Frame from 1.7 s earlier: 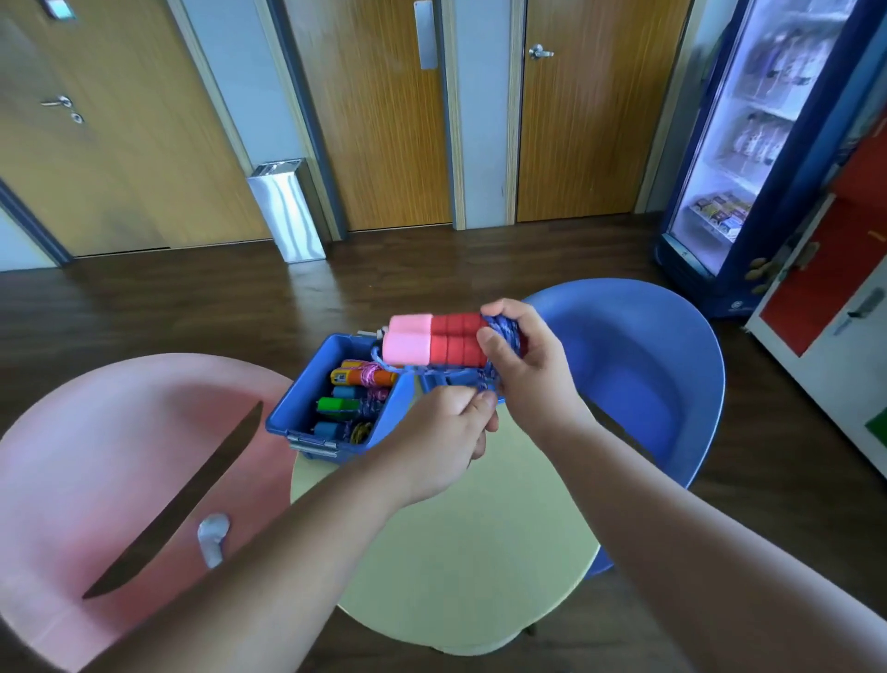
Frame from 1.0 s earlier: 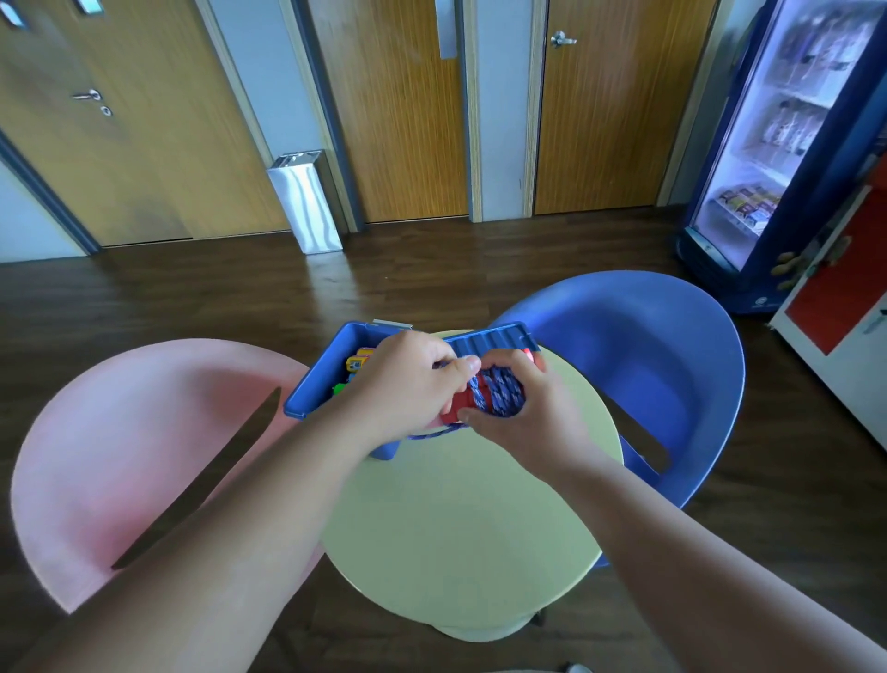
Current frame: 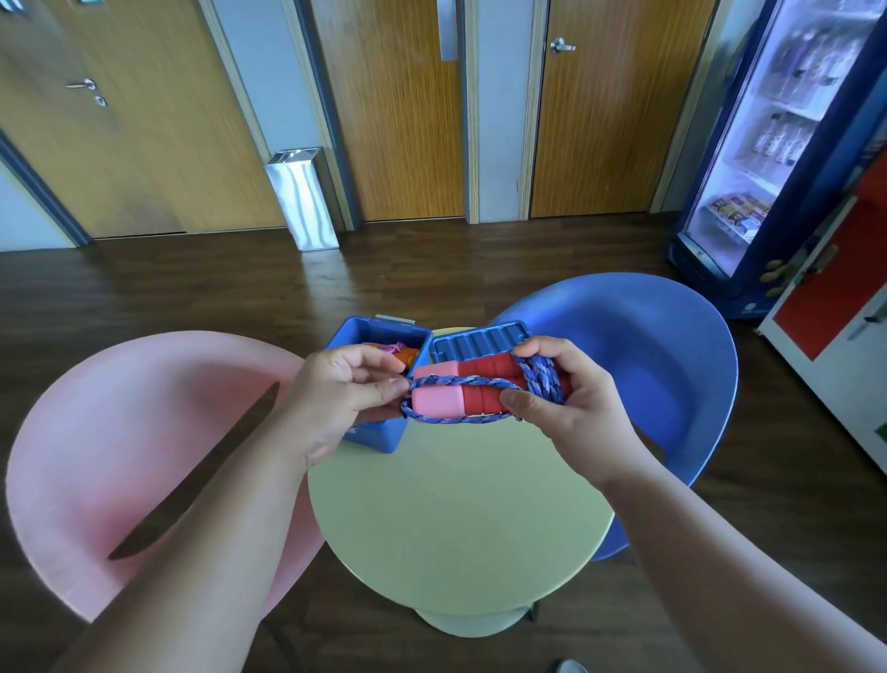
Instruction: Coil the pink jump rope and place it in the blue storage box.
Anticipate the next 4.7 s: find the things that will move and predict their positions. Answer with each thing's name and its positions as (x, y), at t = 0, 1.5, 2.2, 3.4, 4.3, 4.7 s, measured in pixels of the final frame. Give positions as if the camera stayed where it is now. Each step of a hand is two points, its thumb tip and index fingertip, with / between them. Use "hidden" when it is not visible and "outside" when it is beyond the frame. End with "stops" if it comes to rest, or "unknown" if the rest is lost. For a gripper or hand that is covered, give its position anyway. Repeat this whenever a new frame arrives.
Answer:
pink and red jump rope with blue cord: (478, 387) (451, 364) (470, 370) (479, 339) (479, 362) (476, 396)
left hand: (403, 389)/(400, 375) (482, 404)/(488, 426) (428, 328)/(436, 361) (434, 338)/(435, 336) (425, 354)/(429, 353) (425, 373)/(425, 375)
right hand: (506, 396)/(518, 361) (485, 348)/(490, 330) (505, 343)/(520, 329) (474, 392)/(466, 396) (524, 383)/(527, 395) (545, 380)/(515, 418)

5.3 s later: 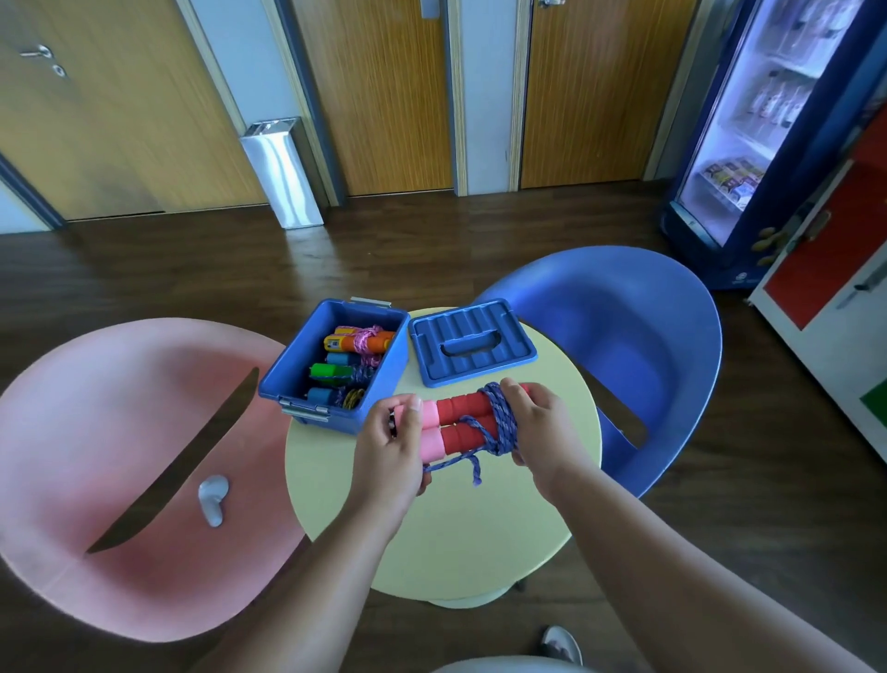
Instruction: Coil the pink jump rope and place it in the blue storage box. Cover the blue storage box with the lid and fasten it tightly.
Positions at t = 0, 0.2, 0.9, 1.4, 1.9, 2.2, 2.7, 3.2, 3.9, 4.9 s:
pink and red jump rope with blue cord: (460, 423) (464, 414) (473, 410) (427, 382) (316, 342) (319, 378) (329, 391) (332, 396) (416, 439) (416, 439)
blue storage box: (337, 365) (337, 365) (337, 365) (337, 365) (339, 364) (337, 360) (338, 360) (337, 359) (341, 365) (362, 370)
left hand: (412, 395)/(418, 400) (411, 386)/(411, 381) (431, 385)/(438, 388) (340, 388)/(345, 387) (301, 396)/(283, 375) (298, 398)/(279, 367) (302, 398)/(280, 369) (300, 400)/(280, 368) (291, 406)/(264, 400) (292, 392)/(296, 386)
right hand: (506, 383)/(498, 410) (511, 380)/(495, 399) (490, 445)/(469, 392) (439, 408)/(426, 373) (327, 364)/(325, 338) (316, 394)/(323, 367) (338, 390)/(326, 375) (342, 388)/(334, 384) (352, 314)/(353, 307) (422, 334)/(416, 316)

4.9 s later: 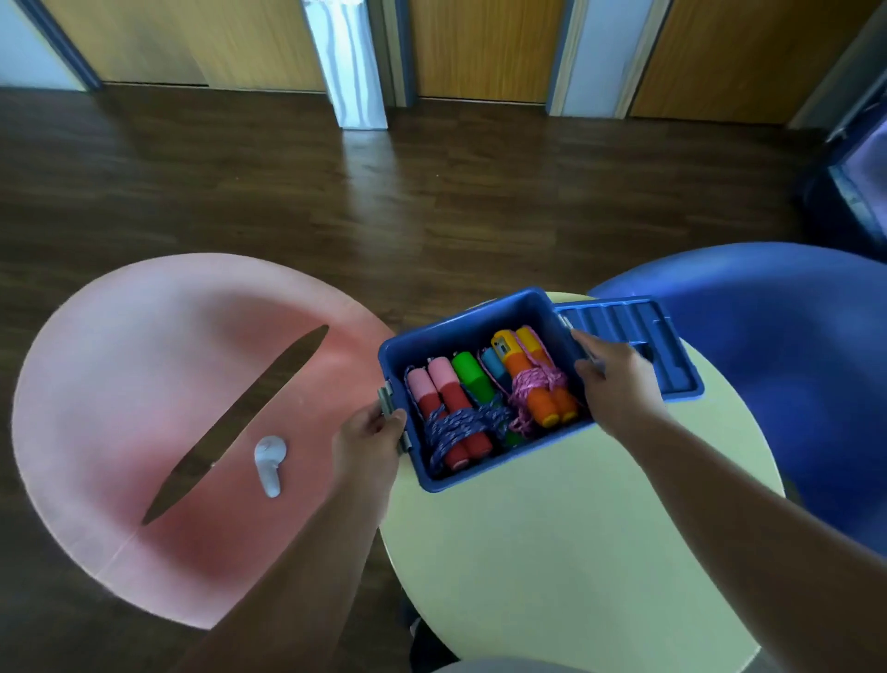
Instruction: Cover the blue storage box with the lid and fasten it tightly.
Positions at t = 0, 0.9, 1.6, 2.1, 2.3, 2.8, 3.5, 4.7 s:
blue storage box: (488, 389) (615, 507) (617, 514) (617, 529) stops
blue lid with black handle: (631, 347) (631, 347) (631, 347) (631, 347) (616, 352) (598, 349) (607, 348) (629, 518)
left hand: (401, 414)/(409, 408) (514, 468)/(503, 442) (520, 479)/(504, 457) (561, 349)/(547, 340) (556, 352)/(533, 340) (541, 353)/(534, 345) (540, 352)/(530, 336) (518, 502)/(520, 466)
right hand: (584, 361)/(575, 329) (739, 569)/(751, 528) (740, 562)/(746, 529) (731, 379)/(736, 374) (692, 381)/(706, 357) (656, 377)/(673, 349) (677, 376)/(686, 351) (764, 611)/(757, 564)

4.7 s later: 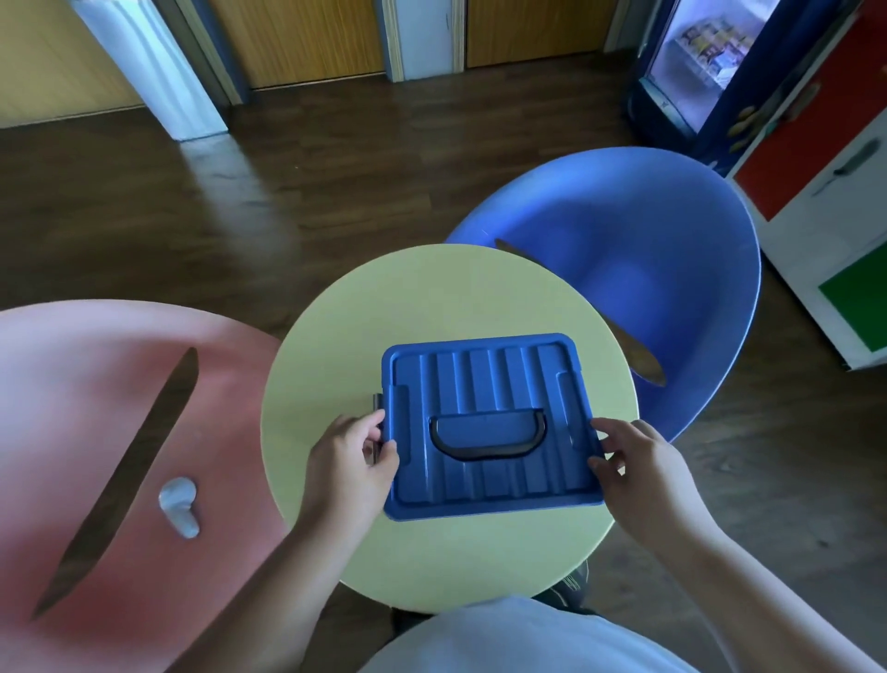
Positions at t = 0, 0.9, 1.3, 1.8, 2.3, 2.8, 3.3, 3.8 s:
blue storage box: (491, 441) (488, 432) (491, 431) (491, 432) (488, 432) (486, 431) (473, 406) (443, 353)
blue lid with black handle: (489, 425) (491, 422) (495, 423) (492, 423) (490, 421) (488, 422) (473, 387) (440, 321)
left hand: (387, 445)/(382, 413) (379, 444)/(367, 424) (388, 448)/(380, 427) (386, 438)/(385, 427) (385, 428)/(385, 406) (433, 445)/(405, 402) (485, 457)/(441, 397) (449, 374)/(410, 332)
right hand: (599, 457)/(590, 422) (592, 450)/(597, 401) (598, 449)/(591, 414) (603, 433)/(583, 416) (590, 414)/(581, 393) (548, 443)/(566, 393) (498, 446)/(507, 386) (461, 362)/(472, 317)

